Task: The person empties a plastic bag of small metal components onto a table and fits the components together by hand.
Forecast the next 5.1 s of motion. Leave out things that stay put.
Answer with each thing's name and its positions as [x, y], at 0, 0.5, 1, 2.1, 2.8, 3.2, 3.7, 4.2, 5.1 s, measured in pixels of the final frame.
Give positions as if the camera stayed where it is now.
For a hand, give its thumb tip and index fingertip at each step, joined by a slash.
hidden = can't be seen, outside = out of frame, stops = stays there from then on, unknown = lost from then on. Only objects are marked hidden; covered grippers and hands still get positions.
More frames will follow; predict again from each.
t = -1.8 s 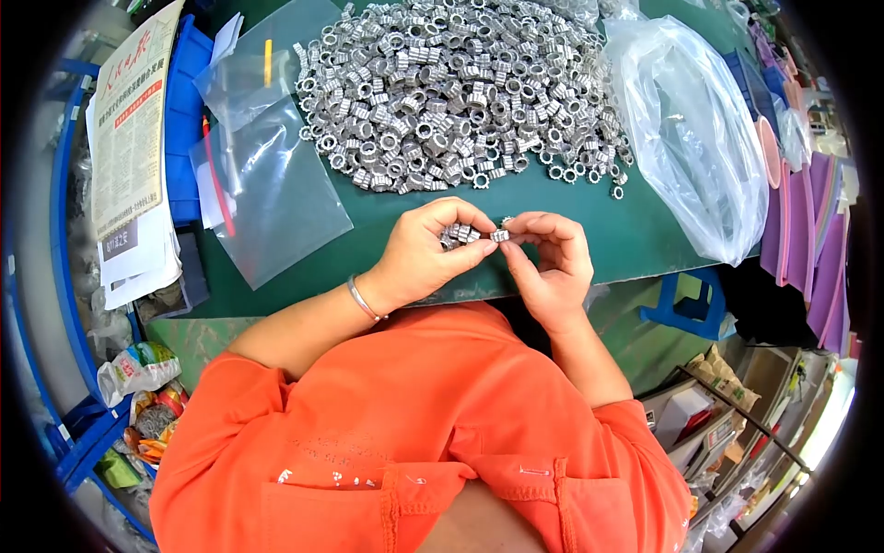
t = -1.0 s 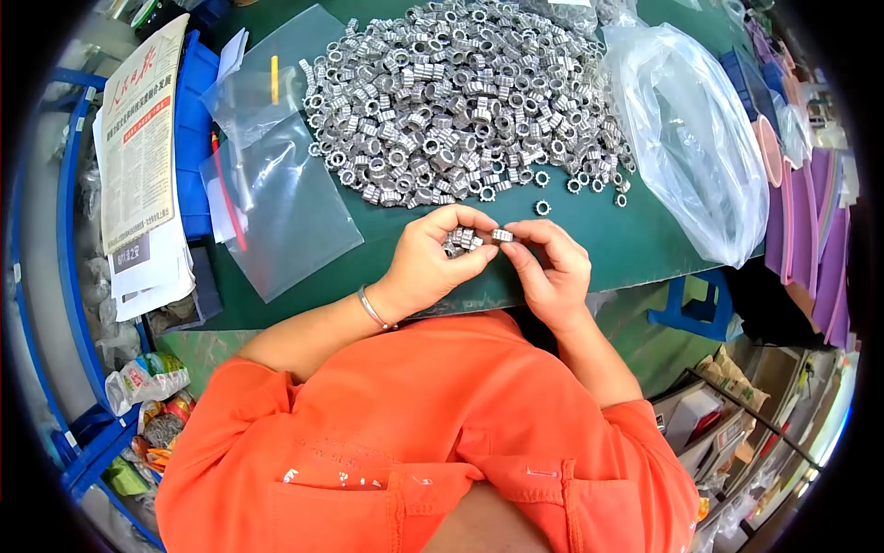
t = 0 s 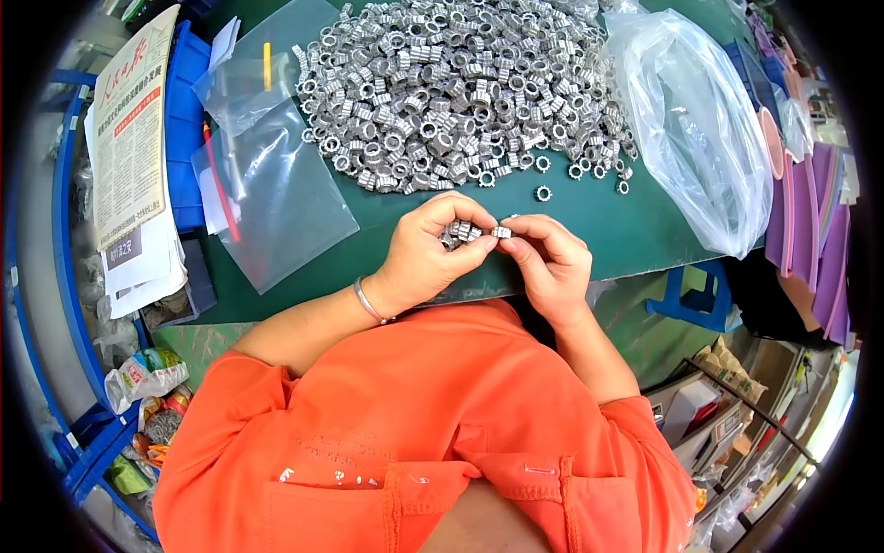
ribbed metal ring: [501, 232] [480, 219] [475, 230] hidden hidden hidden hidden hidden hidden
ribbed metal ring: [543, 192] [543, 192] [516, 226] [506, 235] [504, 238] [484, 241] hidden hidden hidden
ribbed metal ring: hidden hidden hidden [540, 206] [540, 206] [540, 206] [518, 224] [496, 220] hidden
ribbed metal ring: [516, 220] [516, 220] [516, 220] [516, 220] [516, 220] [516, 220] [515, 221] [514, 223] [496, 228]
left hand: [489, 240]/[486, 226] [470, 222]/[479, 206] [500, 245]/[501, 221] [495, 246]/[494, 233] [494, 246]/[491, 233] [478, 226]/[490, 220] [498, 241]/[501, 215] [482, 231]/[487, 218] [490, 234]/[487, 218]
right hand: [504, 241]/[507, 226] [555, 196]/[562, 188] [514, 236]/[532, 199] [512, 243]/[516, 228] [504, 247]/[507, 228] [535, 227]/[547, 210] [521, 234]/[534, 207] [512, 234]/[518, 214] [518, 229]/[513, 211]

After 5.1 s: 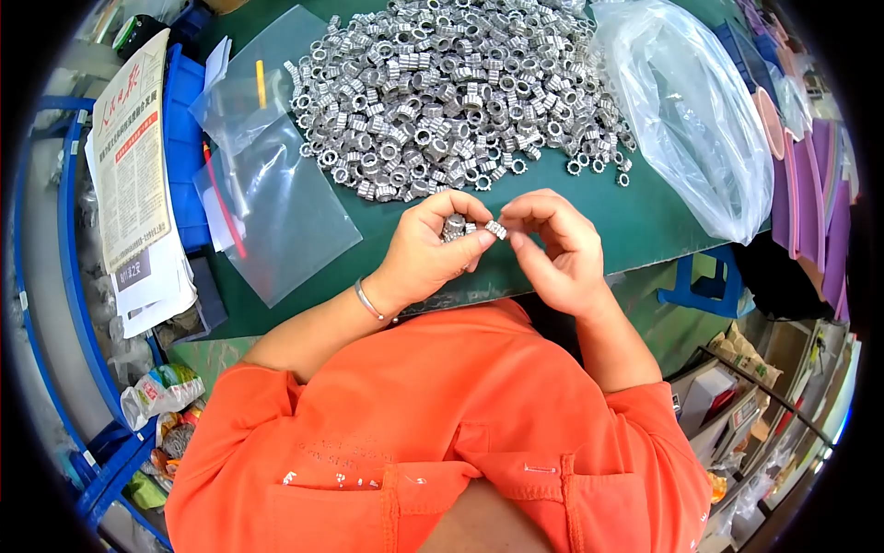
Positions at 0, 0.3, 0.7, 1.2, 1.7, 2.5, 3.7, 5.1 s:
ribbed metal ring: [518, 166] [511, 173] [513, 208] [501, 229] [491, 219] hidden hidden hidden
ribbed metal ring: [483, 182] [491, 188] [488, 203] [488, 203] [488, 203] [493, 221] hidden hidden
ribbed metal ring: hidden hidden hidden hidden hidden [505, 203] [479, 212] hidden
ribbed metal ring: hidden [472, 191] [472, 191] [472, 191] [472, 191] [472, 191] [472, 191] [498, 221]
left hand: [490, 237]/[486, 221] [485, 233]/[481, 218] [478, 230]/[479, 212] [492, 240]/[491, 217] [480, 226]/[484, 214] [480, 225]/[487, 219] [468, 225]/[469, 210] [489, 232]/[489, 220]
right hand: [517, 230]/[511, 212] [512, 198]/[512, 185] [518, 217]/[524, 199] [504, 240]/[520, 198] [500, 216]/[502, 197] [498, 231]/[504, 220] [497, 205]/[490, 191] [503, 231]/[510, 216]

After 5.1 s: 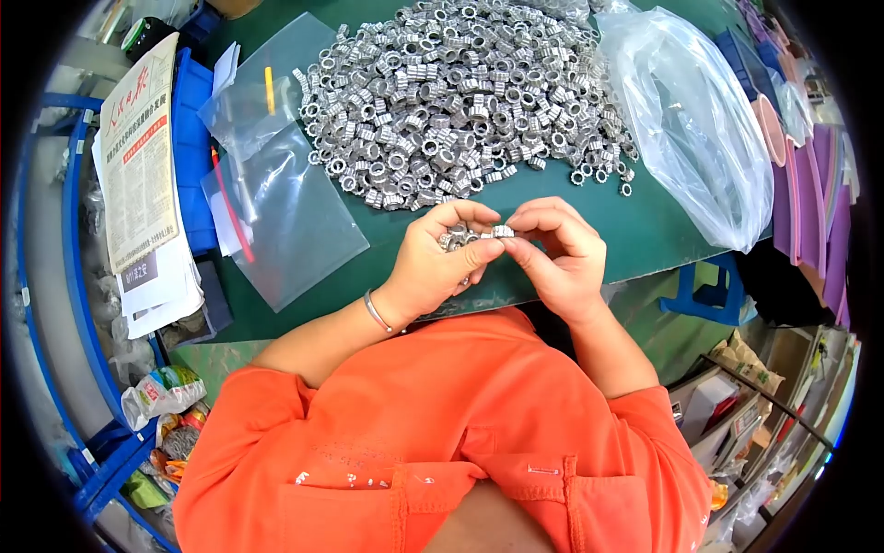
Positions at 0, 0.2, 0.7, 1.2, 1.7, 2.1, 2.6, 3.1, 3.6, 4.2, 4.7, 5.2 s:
large clear plastic bag: [689, 123] [689, 123] [689, 123] [689, 123] [709, 104] [714, 101] [680, 129] stops
handful of metal rings: [457, 238] [454, 239] [444, 230] [699, 122] [667, 81] stops
ribbed metal ring: hidden hidden hidden hidden hidden hidden hidden [639, 165] [563, 222] [548, 239] [534, 241] [514, 252]
left hand: [494, 241]/[494, 229] [490, 246]/[486, 226] [476, 229]/[484, 216] [698, 86]/[695, 92] [717, 29]/[708, 26] [706, 17]/[706, 22] [626, 118]/[636, 106] [512, 224]/[518, 214] [539, 240]/[548, 219] [537, 246]/[542, 227] [524, 246]/[534, 229] [517, 251]/[526, 231]
right hand: [508, 240]/[515, 225] [509, 244]/[512, 223] [508, 202]/[508, 177] [505, 198]/[514, 159] [674, 157]/[670, 129] [634, 116]/[632, 100] [548, 209]/[574, 166] [627, 184]/[638, 169] [564, 229]/[573, 218] [583, 212]/[582, 201] [577, 223]/[584, 208] [573, 234]/[577, 220]

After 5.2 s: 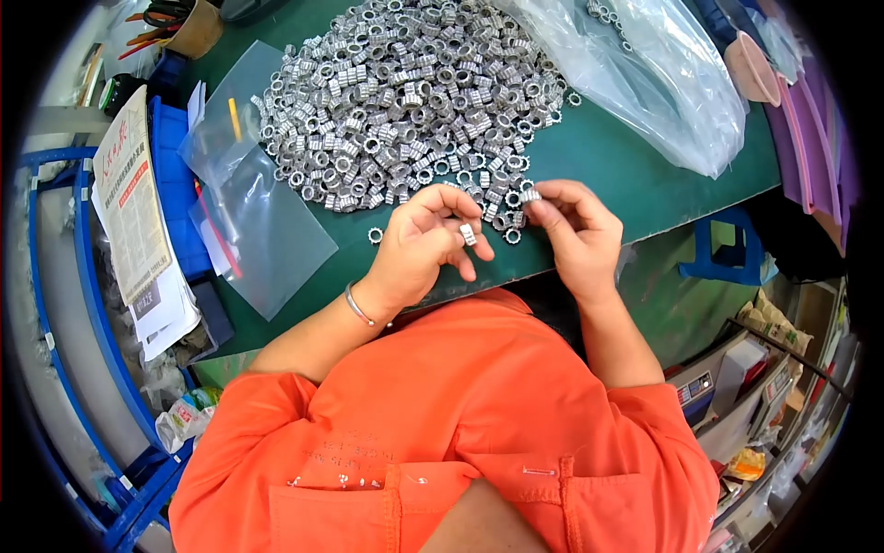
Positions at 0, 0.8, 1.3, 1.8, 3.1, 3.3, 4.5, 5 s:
ribbed metal ring: [467, 234] [447, 239] [444, 238] hidden hidden hidden hidden hidden
ribbed metal ring: [529, 196] [500, 231] [491, 228] [457, 216] hidden hidden hidden hidden
ribbed metal ring: hidden [526, 187] [526, 187] [525, 194] [490, 227] [478, 217] hidden hidden
ribbed metal ring: hidden hidden hidden hidden hidden [496, 180] [497, 227] [494, 229]
left hand: [470, 232]/[477, 210] [484, 244]/[485, 224] [476, 238]/[479, 222] [483, 229]/[486, 198] [479, 237]/[480, 218] [469, 223]/[473, 209] [482, 242]/[479, 225] [482, 245]/[480, 226]
right hand: [536, 205]/[538, 190] [503, 241]/[507, 227] [534, 200]/[536, 182] [530, 207]/[542, 196] [511, 227]/[518, 211] [511, 192]/[510, 180] [501, 239]/[507, 212] [503, 240]/[503, 220]

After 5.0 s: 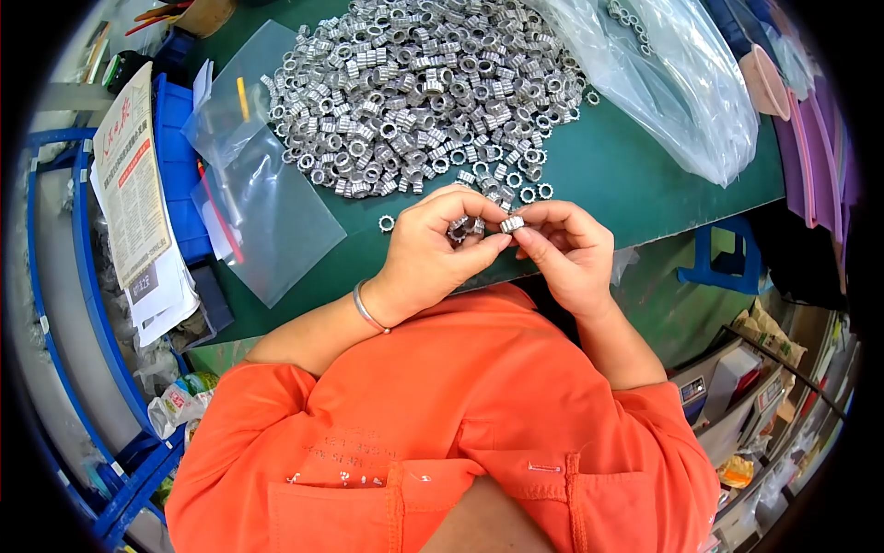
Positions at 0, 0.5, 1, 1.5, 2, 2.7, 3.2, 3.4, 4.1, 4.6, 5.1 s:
ribbed metal ring: [511, 224] [507, 224] [508, 225] [509, 228] [512, 230] [497, 229] [492, 224] [497, 230] hidden hidden hidden
ribbed metal ring: [544, 191] [544, 191] [544, 191] [544, 191] [544, 191] [544, 191] [544, 199] [545, 209] [514, 229] [481, 214] hidden
small handful of metal rings: [466, 228] [460, 221] [463, 225] [464, 231] [464, 232] [447, 220] [452, 216] [456, 220] [464, 236] [447, 211] [454, 216]
left hand: [498, 239]/[497, 220] [494, 225]/[496, 213] [493, 232]/[499, 215] [496, 235]/[501, 218] [496, 241]/[499, 225] [483, 225]/[487, 227] [477, 219]/[489, 208] [487, 230]/[493, 217] [499, 244]/[499, 226] [469, 222]/[471, 211] [488, 217]/[484, 215]
right hand: [521, 235]/[521, 215] [511, 236]/[517, 212] [507, 237]/[518, 220] [510, 238]/[523, 226] [518, 238]/[520, 218] [554, 211]/[555, 203] [551, 204]/[554, 188] [552, 215]/[548, 196] [521, 234]/[518, 211] [556, 218]/[555, 200] [554, 228]/[559, 213]

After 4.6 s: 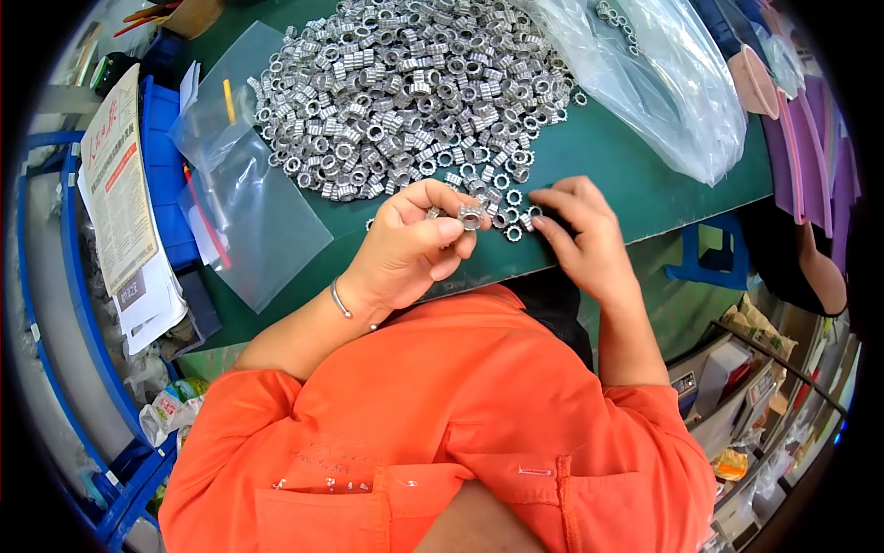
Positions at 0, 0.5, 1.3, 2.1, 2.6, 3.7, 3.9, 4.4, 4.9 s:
ribbed metal ring: [535, 212] [539, 221] [457, 226] hidden hidden hidden hidden hidden hidden
ribbed metal ring: [526, 221] [526, 221] [531, 215] [501, 243] [459, 232] hidden hidden hidden hidden
ribbed metal ring: hidden hidden hidden [498, 213] [489, 239] [459, 208] [458, 210] [474, 230] [458, 232]
small handful of metal rings: [435, 214] [442, 219] [436, 218] [449, 249] [444, 248] [418, 219] [415, 227] [426, 248] [423, 231]
left hand: [457, 225]/[459, 213] [476, 220]/[472, 217] [464, 225]/[475, 201] [482, 249]/[484, 236] [477, 244]/[476, 231] [453, 220]/[445, 206] [449, 224]/[444, 212] [463, 242]/[462, 230] [455, 242]/[458, 226]
right hand: [544, 219]/[542, 201] [542, 229]/[547, 214] [532, 230]/[536, 208] [509, 222]/[509, 207] [502, 242]/[507, 235] [482, 218]/[478, 200] [474, 225]/[477, 203] [483, 236]/[482, 221] [551, 203]/[547, 193]

